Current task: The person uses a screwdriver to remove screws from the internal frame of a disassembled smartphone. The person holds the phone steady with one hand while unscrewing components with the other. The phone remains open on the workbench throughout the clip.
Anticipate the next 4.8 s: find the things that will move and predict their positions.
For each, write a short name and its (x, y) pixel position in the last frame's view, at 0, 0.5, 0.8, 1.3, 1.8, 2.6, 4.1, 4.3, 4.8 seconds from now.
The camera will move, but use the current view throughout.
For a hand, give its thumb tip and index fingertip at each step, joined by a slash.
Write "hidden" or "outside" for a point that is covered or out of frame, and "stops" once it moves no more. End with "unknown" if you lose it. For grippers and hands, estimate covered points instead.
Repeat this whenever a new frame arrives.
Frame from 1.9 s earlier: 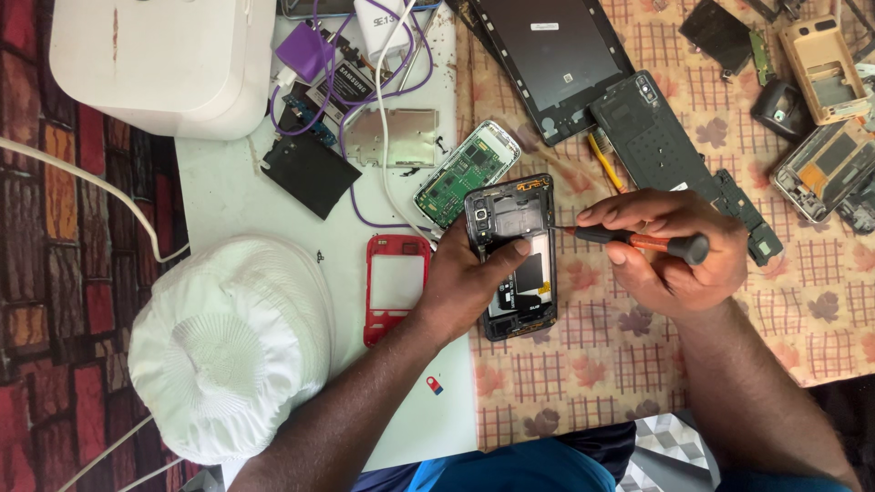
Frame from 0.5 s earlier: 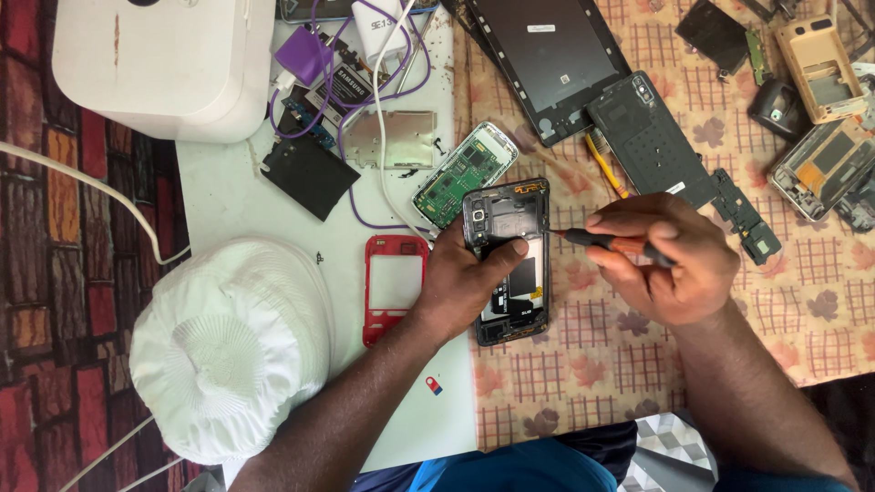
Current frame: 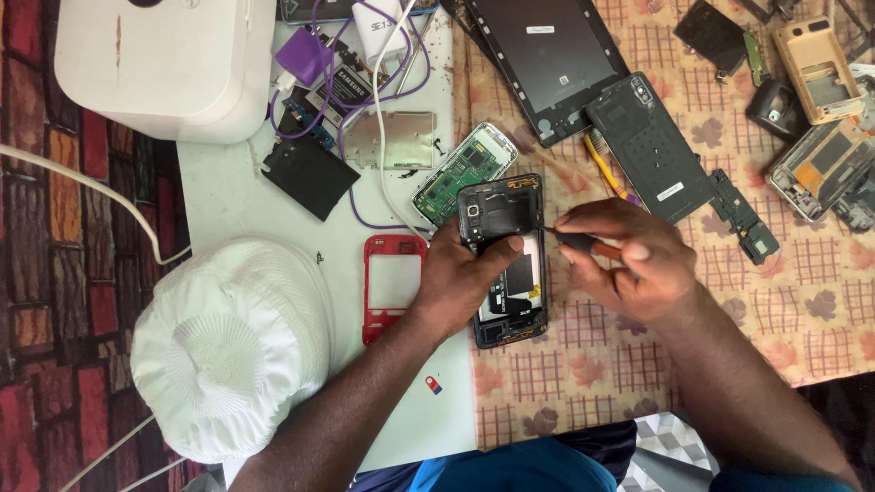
right hand: (562, 253)/(623, 241) (575, 244)/(646, 226) (572, 247)/(650, 211) (590, 248)/(642, 225) (578, 253)/(662, 233) (572, 254)/(658, 232) (580, 262)/(668, 248) (577, 257)/(642, 246) (571, 269)/(659, 261)

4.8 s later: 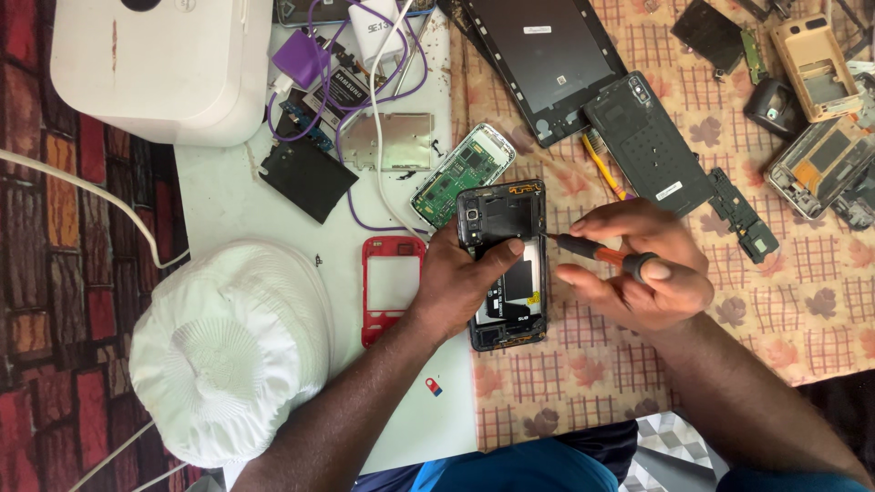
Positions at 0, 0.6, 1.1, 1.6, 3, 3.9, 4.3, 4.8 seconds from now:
right hand: (568, 270)/(655, 261) (575, 251)/(653, 229) (579, 250)/(648, 235) (575, 253)/(650, 251) (564, 252)/(637, 244) (562, 257)/(652, 248) (565, 261)/(652, 252) (568, 248)/(662, 233)

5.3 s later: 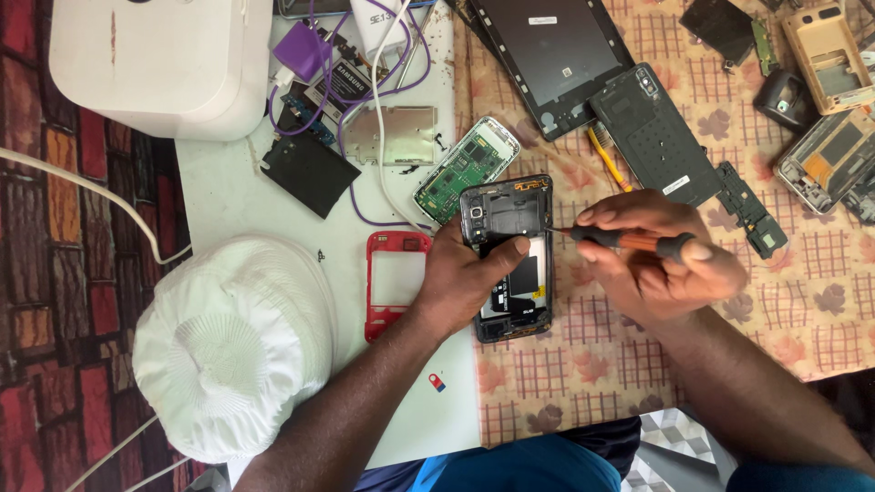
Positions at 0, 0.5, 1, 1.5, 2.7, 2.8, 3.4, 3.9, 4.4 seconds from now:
orange and black screwdriver: (623, 239) (609, 254) (601, 260) (592, 258) (596, 249) (599, 248) (586, 255) stops
right hand: (593, 254)/(692, 238) (603, 272)/(625, 240) (589, 276)/(624, 265) (566, 255)/(634, 269) (558, 262)/(647, 258) (562, 257)/(650, 245) (562, 256)/(617, 263) (562, 247)/(636, 259) (569, 253)/(638, 255)

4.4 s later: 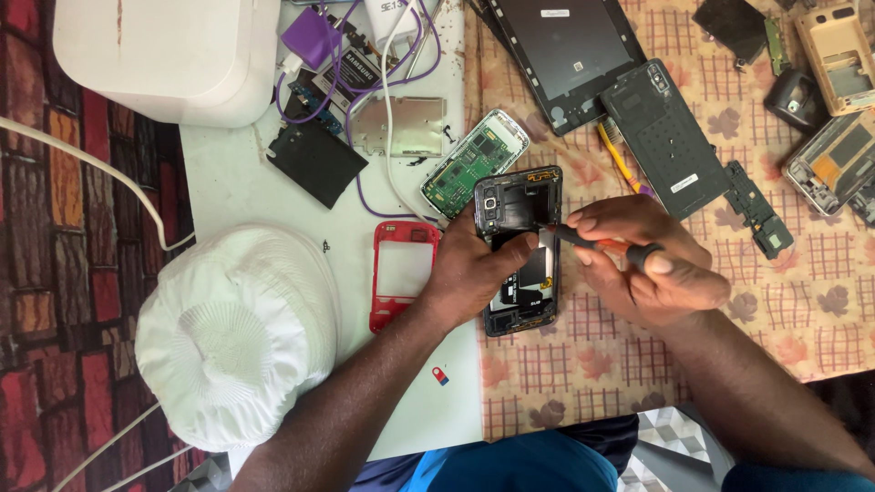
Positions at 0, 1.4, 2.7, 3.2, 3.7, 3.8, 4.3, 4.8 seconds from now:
opened black smartphone: (520, 250) (520, 247) (534, 253) stops
orange and black screwdriver: (602, 245) (593, 246) (603, 253) (596, 252) (595, 253) (595, 254) (578, 262) (581, 252)
right hand: (579, 247)/(652, 249) (580, 253)/(647, 254) (688, 258)/(599, 237) (667, 256)/(586, 232) (650, 261)/(589, 236) (630, 261)/(592, 232) (556, 262)/(621, 276) (559, 257)/(635, 261)

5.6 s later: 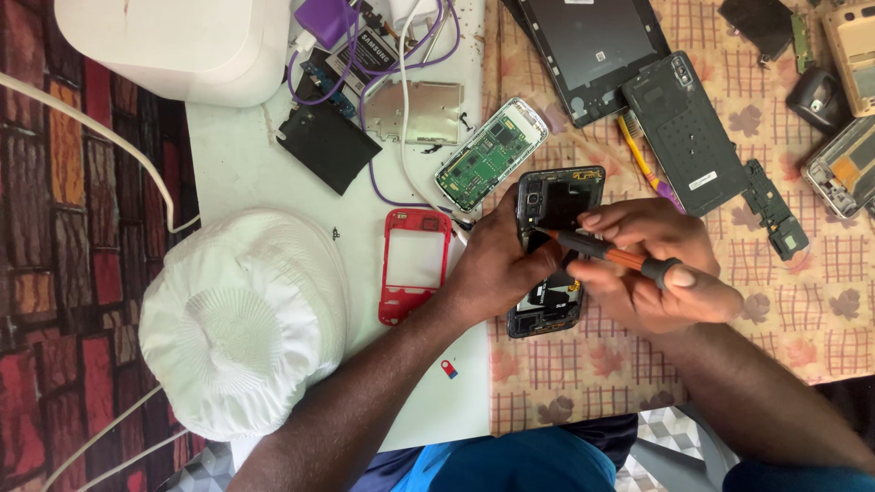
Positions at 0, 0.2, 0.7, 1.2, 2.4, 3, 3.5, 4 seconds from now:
right hand: (569, 272)/(669, 272) (580, 253)/(671, 261) (581, 273)/(677, 273) (580, 254)/(668, 251) (576, 266)/(689, 271) (577, 265)/(684, 277) (586, 264)/(695, 258) (584, 252)/(677, 264)

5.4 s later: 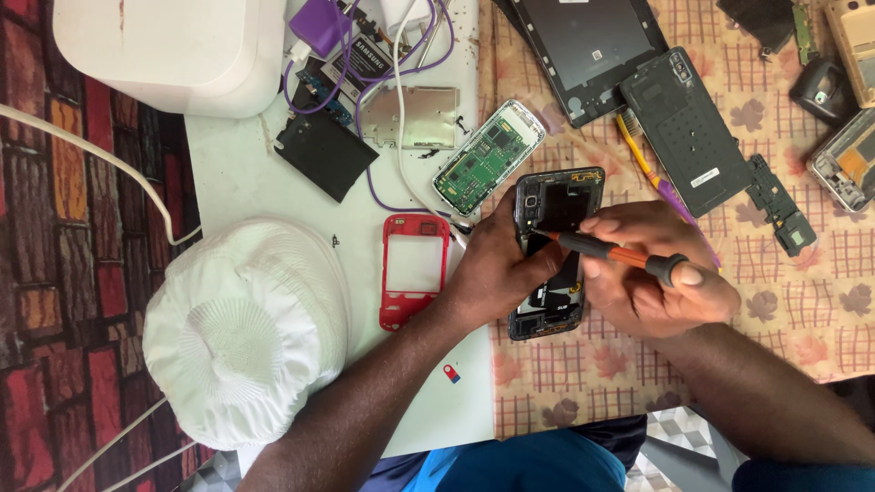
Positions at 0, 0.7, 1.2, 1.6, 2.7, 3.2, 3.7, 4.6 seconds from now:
right hand: (583, 253)/(686, 260) (591, 247)/(687, 253) (577, 263)/(680, 256) (577, 257)/(682, 253) (582, 258)/(670, 264) (574, 264)/(671, 278) (576, 257)/(677, 261) (576, 261)/(677, 256)

